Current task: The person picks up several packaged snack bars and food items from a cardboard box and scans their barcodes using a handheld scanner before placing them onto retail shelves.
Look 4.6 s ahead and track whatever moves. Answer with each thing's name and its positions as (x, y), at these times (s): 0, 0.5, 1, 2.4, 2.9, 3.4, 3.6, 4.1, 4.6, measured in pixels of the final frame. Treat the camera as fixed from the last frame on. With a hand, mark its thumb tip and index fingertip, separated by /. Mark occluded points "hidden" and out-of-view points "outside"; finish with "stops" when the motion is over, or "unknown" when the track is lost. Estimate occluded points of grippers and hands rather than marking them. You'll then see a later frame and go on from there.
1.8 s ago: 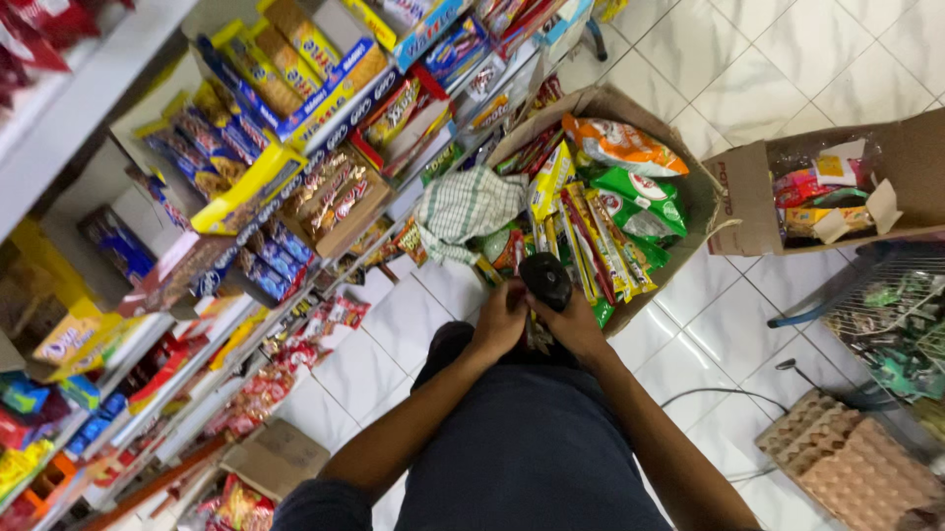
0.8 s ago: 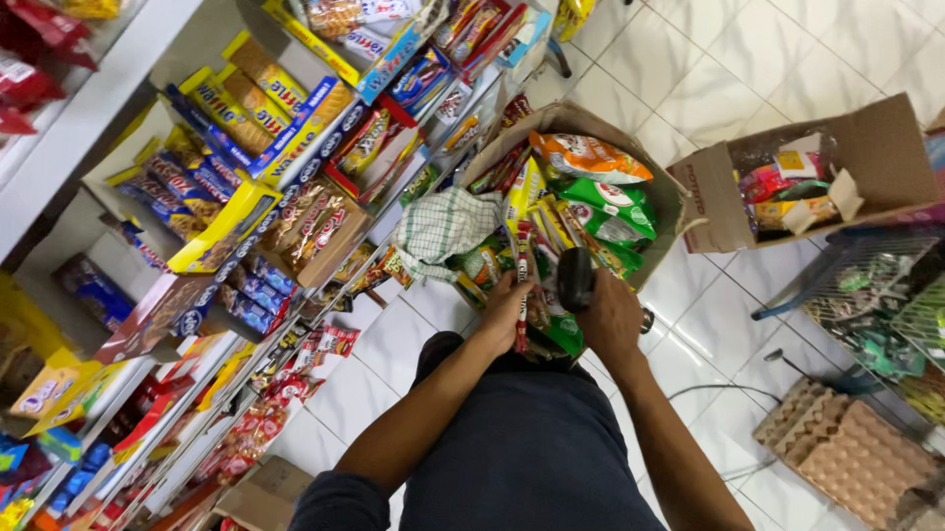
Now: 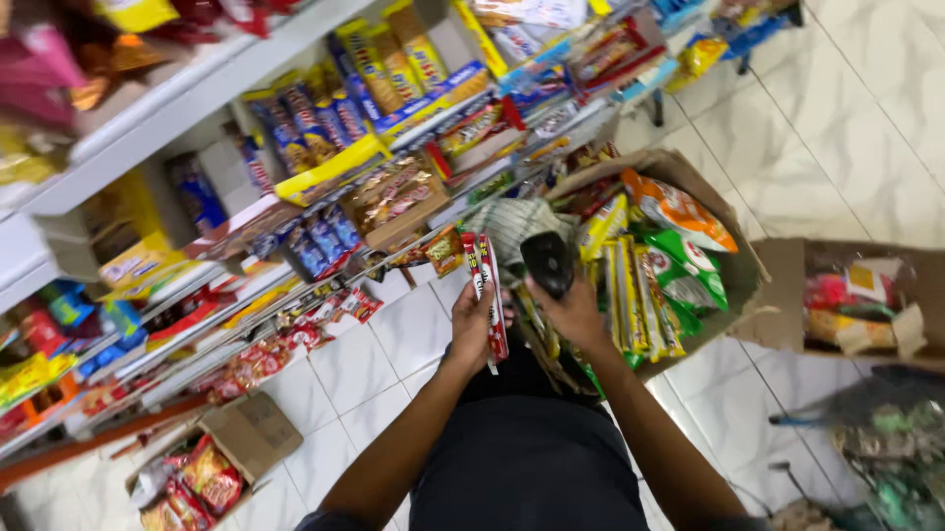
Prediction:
black handheld barcode scanner: (548, 265) (529, 237) (461, 302) (325, 386) (277, 453) (269, 469) (296, 458) (442, 386) (523, 336)
green and white checked cloth: (514, 229) (493, 227) (427, 281) (294, 351) (251, 404) (245, 421) (265, 427) (404, 395) (472, 326)
red and white Chocolatos wafer stick: (477, 286) (415, 292) (379, 316) (246, 418) (231, 396) (222, 401) (247, 394) (372, 352) (432, 306)
red and white Chocolatos wafer stick: (492, 295) (436, 296) (404, 327) (259, 412) (244, 400) (261, 393) (278, 389) (396, 390) (449, 345)
left hand: (490, 285)/(496, 281) (428, 288)/(438, 286) (396, 311)/(404, 307) (265, 416)/(274, 406) (234, 407)/(241, 387) (269, 401)/(259, 392) (280, 395)/(274, 390) (389, 372)/(404, 361) (442, 326)/(456, 328)
right hand: (529, 285)/(538, 278) (507, 255)/(514, 242) (428, 331)/(444, 310) (297, 404)/(313, 386) (271, 466)/(261, 437) (271, 483)/(255, 451) (303, 470)/(283, 437) (416, 414)/(430, 379) (496, 369)/(508, 343)

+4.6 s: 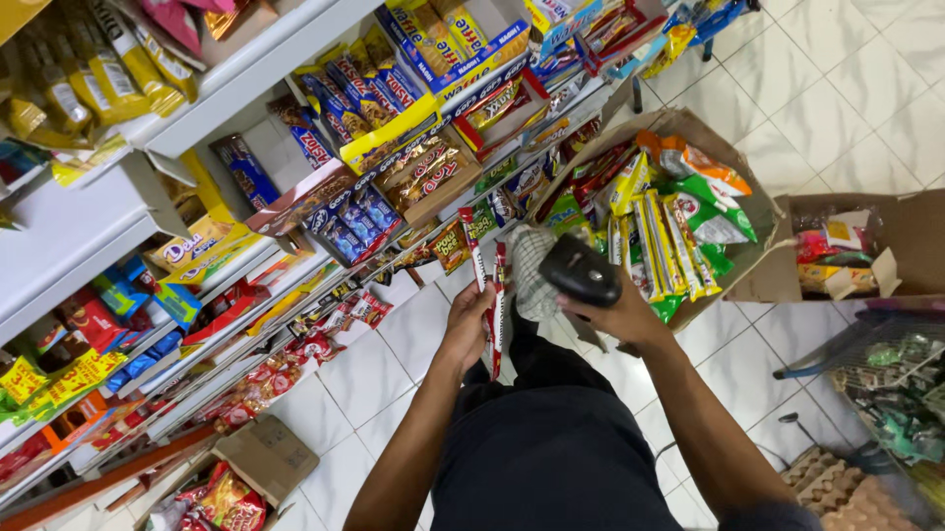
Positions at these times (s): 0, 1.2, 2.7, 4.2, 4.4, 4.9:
black handheld barcode scanner: (580, 273) (593, 175) (455, 290) (422, 330) (422, 357) (419, 370)
green and white checked cloth: (532, 268) (557, 182) (530, 209) stops
red and white Chocolatos wafer stick: (478, 267) (497, 230) (354, 355) (321, 405) (312, 410) (310, 413)
red and white Chocolatos wafer stick: (499, 302) (525, 259) (332, 334) (323, 362) (308, 365) (306, 365)
left hand: (491, 285)/(503, 286) (516, 235)/(520, 231) (368, 343)/(373, 339) (377, 374)/(355, 369) (362, 369)/(341, 371) (359, 369)/(338, 369)
right hand: (560, 306)/(564, 284) (586, 198)/(593, 177) (430, 322)/(432, 302) (392, 357)/(394, 345) (402, 387)/(407, 378) (404, 404)/(415, 397)

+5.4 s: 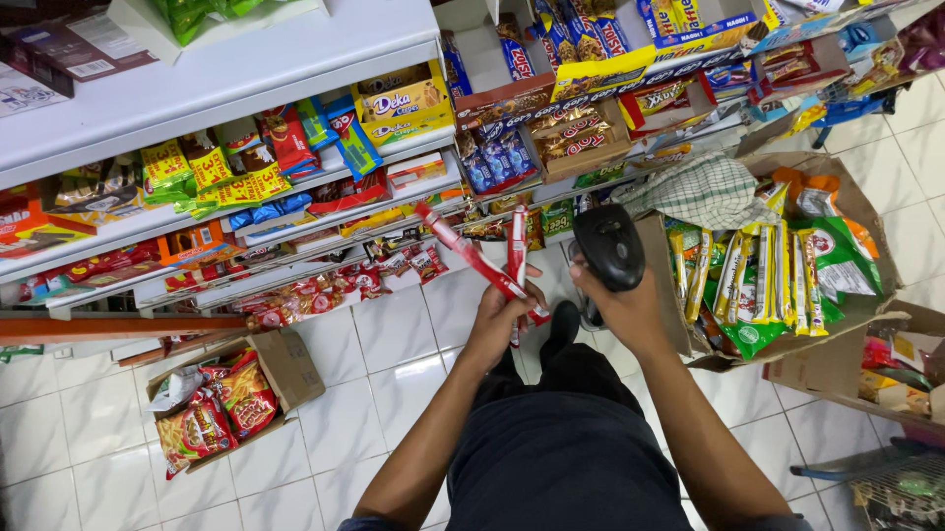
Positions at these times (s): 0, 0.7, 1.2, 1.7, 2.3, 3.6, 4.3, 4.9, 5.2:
black handheld barcode scanner: (608, 249) (571, 242) (579, 253) (606, 256) (593, 268) (629, 293) (750, 217) (789, 153) (800, 146)
red and white Chocolatos wafer stick: (480, 263) (487, 271) (504, 237) (441, 230) (499, 233) (571, 209) (687, 111) (707, 29) (694, 9)
red and white Chocolatos wafer stick: (518, 263) (547, 299) (529, 284) (496, 274) (479, 284) (529, 246) (695, 122) (734, 52) (735, 51)
left hand: (530, 300)/(538, 274) (524, 321)/(541, 300) (539, 295)/(542, 288) (506, 273)/(503, 260) (523, 279)/(536, 278) (578, 273)/(586, 268) (677, 139)/(691, 164) (707, 96)/(709, 91) (699, 72)/(699, 56)
right hand: (574, 275)/(580, 261) (542, 272)/(553, 258) (552, 281)/(560, 265) (569, 275)/(574, 263) (555, 292)/(559, 277) (591, 306)/(601, 295) (695, 217)/(715, 199) (738, 158)/(759, 136) (744, 154)/(761, 134)

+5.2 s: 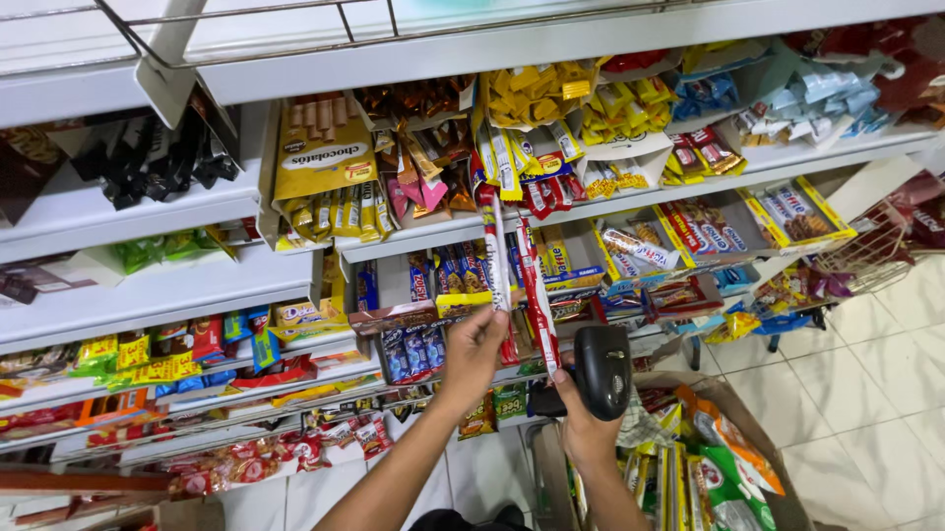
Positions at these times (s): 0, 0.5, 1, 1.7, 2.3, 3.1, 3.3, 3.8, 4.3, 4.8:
black handheld barcode scanner: (601, 372) (596, 360) (599, 352) (611, 350) (624, 335) (591, 293) (583, 295) (584, 266) (574, 244) (580, 241)
red and white Chocolatos wafer stick: (498, 271) (497, 262) (485, 239) (489, 216) (500, 223) (493, 211) (493, 211) (493, 211) (493, 211) hidden
red and white Chocolatos wafer stick: (537, 298) (526, 288) (525, 282) (533, 280) (540, 275) (517, 237) (515, 241) (507, 210) (507, 210) hidden
left hand: (506, 314)/(517, 297) (511, 311)/(519, 311) (485, 269)/(497, 252) (488, 219)/(486, 234) (499, 250)/(490, 226) (515, 250)/(511, 225) (510, 243)/(509, 224) (481, 238)/(490, 249) (499, 238)/(503, 239) (512, 215)/(522, 200)
right hand: (558, 375)/(573, 358) (551, 367)/(567, 346) (553, 357)/(571, 336) (561, 352)/(580, 332) (580, 342)/(603, 317) (541, 287)/(562, 271) (530, 289)/(550, 276) (550, 265)/(552, 253) (538, 247)/(540, 232) (543, 241)/(552, 227)

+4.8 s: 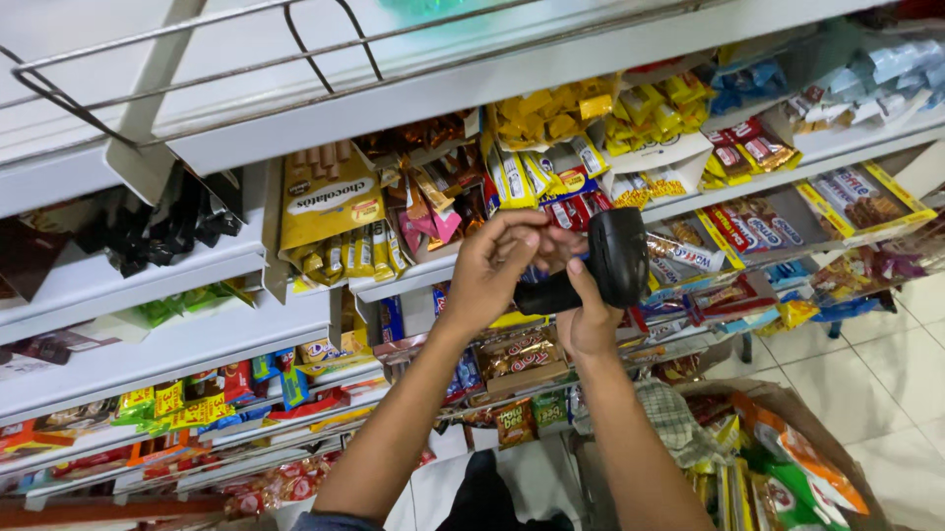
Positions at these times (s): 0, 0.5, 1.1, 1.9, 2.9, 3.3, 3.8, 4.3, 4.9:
black handheld barcode scanner: (613, 261) (691, 360) outside (693, 501) (657, 463) (650, 470) (682, 447) (656, 412) (510, 419)
small gold wafer stick packet: hidden hidden (656, 494) (616, 464) (604, 431) (607, 433) (608, 430) (580, 430) (419, 324)
left hand: (536, 240)/(546, 221) (638, 359)/(640, 344) (646, 502)/(656, 481) (620, 460)/(615, 444) (601, 441)/(605, 419) (604, 440)/(615, 418) (600, 442)/(606, 424) (584, 443)/(591, 418) (422, 363)/(437, 339)
right hand: (572, 263)/(580, 246) (650, 361)/(661, 348) outside/(699, 530) (670, 499)/(669, 491) (633, 484)/(642, 465) (629, 494)/(641, 471) (648, 459)/(653, 438) (614, 421)/(624, 404) (542, 377)/(495, 365)

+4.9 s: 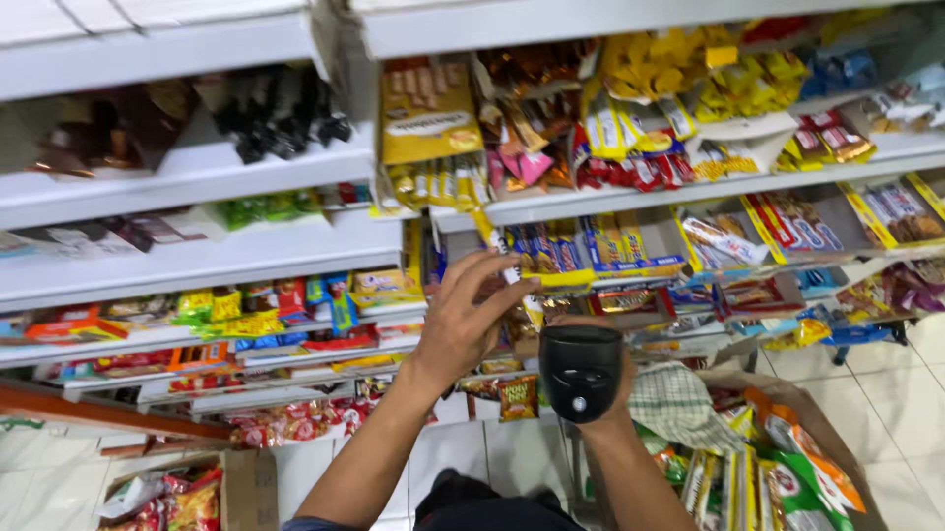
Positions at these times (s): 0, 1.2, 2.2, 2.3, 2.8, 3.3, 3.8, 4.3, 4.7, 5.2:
black handheld barcode scanner: (579, 372) (548, 263) (699, 530) (705, 527) (703, 498) (670, 484) (711, 485) (669, 469) (698, 478) (730, 441)
small gold wafer stick packet: (508, 270) (490, 188) hidden hidden hidden hidden hidden hidden hidden hidden
small gold wafer stick packet: hidden hidden (669, 478) (660, 472) (658, 466) (652, 448) (655, 430) (611, 462) (605, 477) (649, 467)
left hand: (503, 308)/(529, 283) (475, 239)/(509, 221) (666, 494)/(669, 474) (658, 485)/(656, 463) (653, 465)/(663, 460) (649, 452)/(653, 445) (637, 414)/(637, 400) (633, 437)/(635, 418) (632, 451)/(635, 443) (648, 465)/(651, 459)
right hand: (618, 334)/(566, 322) (508, 269)/(527, 233) (670, 527)/(672, 522) (679, 523)/(680, 519) (679, 498)/(680, 497) (655, 493)/(656, 487) (691, 497)/(687, 478) (657, 471)/(648, 469) (682, 479)/(673, 471) (708, 446)/(704, 435)

